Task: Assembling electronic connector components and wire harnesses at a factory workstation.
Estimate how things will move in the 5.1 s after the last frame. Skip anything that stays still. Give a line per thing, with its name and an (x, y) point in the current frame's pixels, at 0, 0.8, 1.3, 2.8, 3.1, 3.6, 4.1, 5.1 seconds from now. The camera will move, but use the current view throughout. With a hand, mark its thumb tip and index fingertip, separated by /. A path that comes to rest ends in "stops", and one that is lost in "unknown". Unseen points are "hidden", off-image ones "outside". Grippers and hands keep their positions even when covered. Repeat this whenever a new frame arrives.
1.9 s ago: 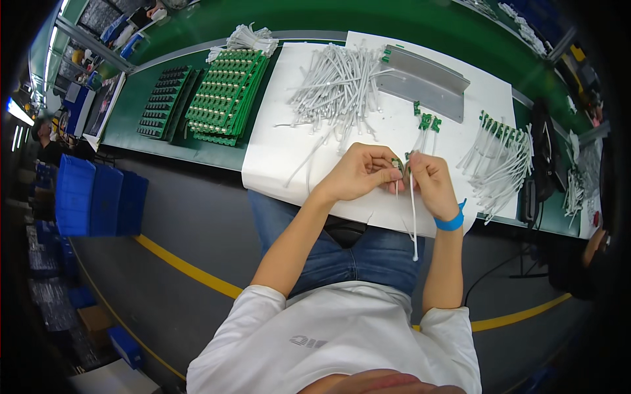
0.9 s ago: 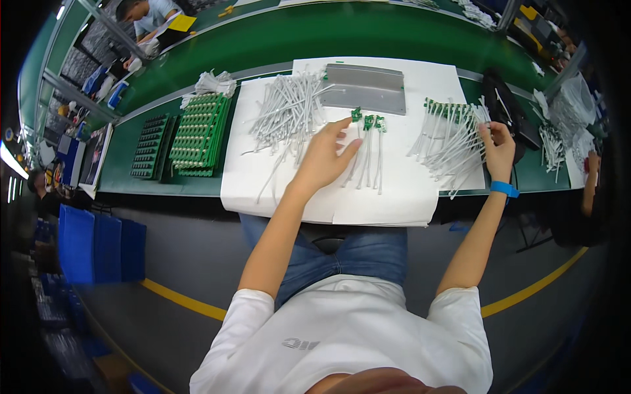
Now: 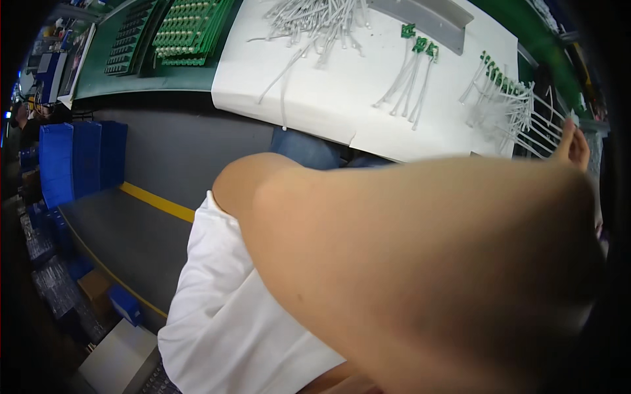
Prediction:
green circuit board strip with white wires: (562, 133) (580, 192) (549, 179) (390, 90) (381, 92) (375, 77) (385, 71) (377, 90)
left hand: (464, 211)/(495, 198) (388, 200)/(404, 197) (383, 221)/(394, 225) (404, 108)/(395, 104) (394, 107)/(386, 111) (387, 87)/(400, 79) (392, 80)/(410, 62) (390, 104)/(388, 107)
right hand: (564, 122)/(573, 130) (599, 202)/(596, 191) (564, 171)/(562, 165) (415, 86)/(408, 105) (408, 84)/(400, 109) (444, 47)/(445, 64) (343, 191)/(350, 191) (428, 77)/(417, 113)

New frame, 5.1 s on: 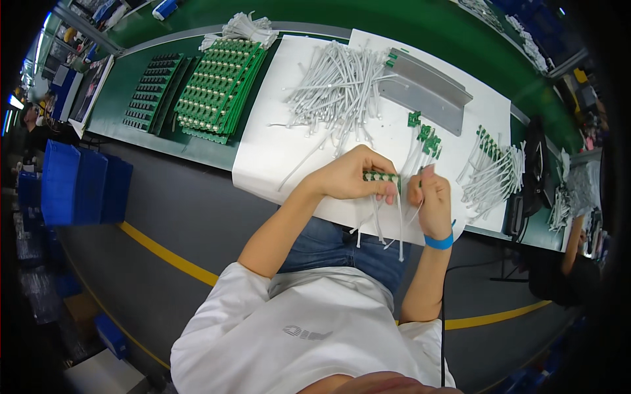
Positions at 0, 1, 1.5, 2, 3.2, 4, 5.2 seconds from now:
green circuit board strip with white wires: (382, 178) (383, 170) (385, 169) (383, 173) (383, 172) (385, 181) (393, 169)
left hand: (394, 194)/(392, 195) (388, 182)/(403, 161) (389, 182)/(400, 164) (390, 185)/(390, 183) (394, 187)/(398, 183) (390, 196)/(394, 196) (392, 178)/(391, 182)
right hand: (427, 164)/(416, 197) (430, 156)/(433, 167) (433, 144)/(437, 157) (404, 175)/(407, 189) (427, 126)/(431, 149) (399, 171)/(396, 192) (404, 170)/(403, 184)

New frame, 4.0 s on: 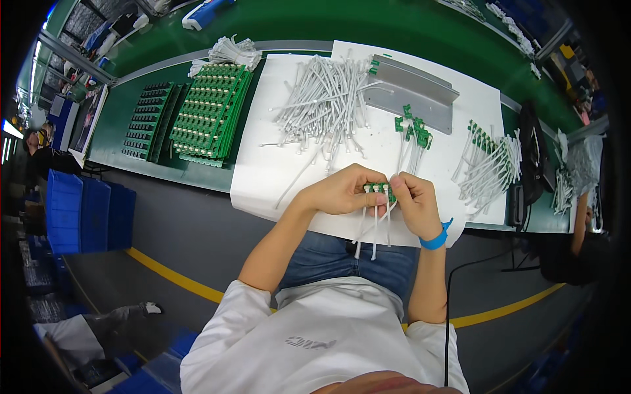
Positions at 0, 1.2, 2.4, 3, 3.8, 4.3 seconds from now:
green circuit board strip with white wires: (380, 189) (387, 176) (392, 176) (386, 159) hidden hidden
small green circuit board with white wire: hidden hidden hidden (414, 160) (437, 174) (450, 182)
left hand: (385, 203)/(390, 203) (386, 185)/(386, 189) (388, 186)/(386, 192) (388, 173)/(387, 190) (476, 232)/(482, 215) (445, 327)/(448, 311)
right hand: (392, 178)/(392, 198) (397, 175)/(398, 190) (390, 180)/(388, 190) (407, 162)/(409, 186) (466, 184)/(451, 207) (460, 176)/(447, 201)

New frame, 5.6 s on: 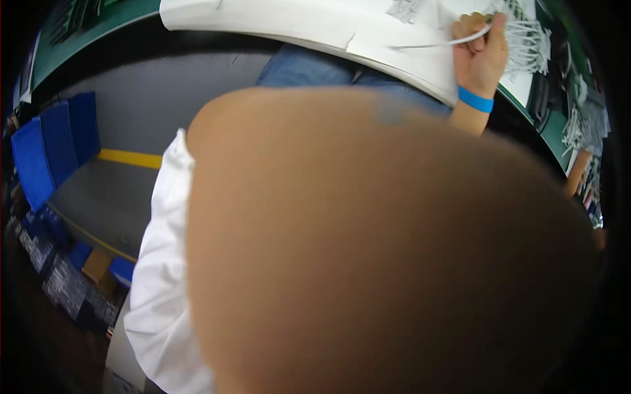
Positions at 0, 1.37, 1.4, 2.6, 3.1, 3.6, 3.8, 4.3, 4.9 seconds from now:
green circuit board strip with white wires: (518, 24) (518, 24) (518, 24) (570, 44) outside outside outside outside outside
left hand: (449, 255)/(473, 233) outside outside unknown
right hand: (498, 18)/(481, 37) (500, 21)/(506, 34) (514, 32)/(522, 46) (576, 77)/(566, 73) outside unknown

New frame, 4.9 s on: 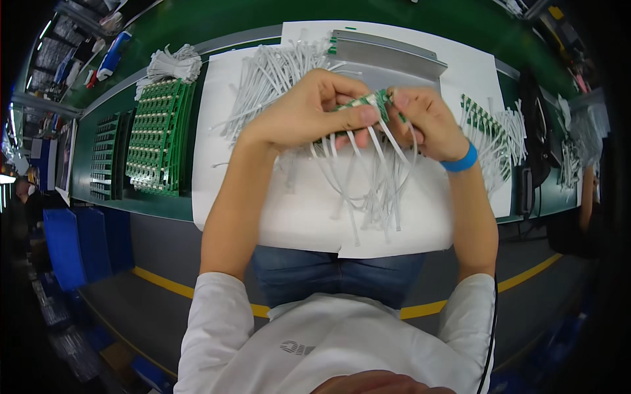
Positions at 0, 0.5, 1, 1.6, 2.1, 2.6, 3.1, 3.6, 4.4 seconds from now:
green circuit board strip with white wires: (357, 110) (339, 147) (362, 115) (354, 123) (360, 111) (354, 112) (353, 115) (358, 103) (342, 90)
left hand: (377, 116)/(372, 124) (355, 145)/(363, 151) (376, 127)/(374, 134) (378, 146)/(380, 146) (368, 131)/(370, 124) (373, 132)/(368, 125) (372, 136)/(373, 132) (362, 119)/(372, 100) (360, 102)/(365, 86)
right hand: (400, 88)/(399, 124) (425, 130)/(429, 154) (393, 91)/(405, 114) (392, 92)/(395, 125) (389, 103)/(396, 117) (374, 109)/(388, 124) (398, 103)/(393, 132) (392, 91)/(394, 112) (389, 95)/(411, 123)

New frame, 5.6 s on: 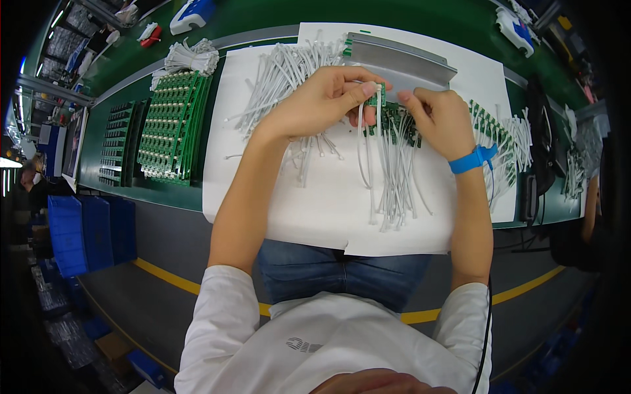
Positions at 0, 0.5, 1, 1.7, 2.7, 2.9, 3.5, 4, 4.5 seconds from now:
green circuit board strip with white wires: (373, 92) (378, 94) (380, 105) (371, 110) hidden hidden hidden hidden hidden
green circuit board strip with white wires: (491, 125) (491, 125) (491, 125) (491, 125) (504, 141) (510, 141) (426, 142) (380, 106) (382, 114)
left hand: (378, 93)/(389, 91) (382, 102)/(385, 100) (385, 120)/(380, 124) (383, 127)/(372, 130) (393, 112)/(390, 101) (392, 96)/(392, 90) (394, 110)/(415, 113) (389, 121)/(393, 110) (391, 127)/(391, 125)
right hand: (397, 97)/(421, 117) (393, 104)/(412, 119) (389, 108)/(390, 129) (394, 109)/(418, 133) (505, 174)/(515, 163) (518, 170)/(528, 165) (438, 135)/(436, 123) (409, 89)/(416, 116) (407, 92)/(404, 129)

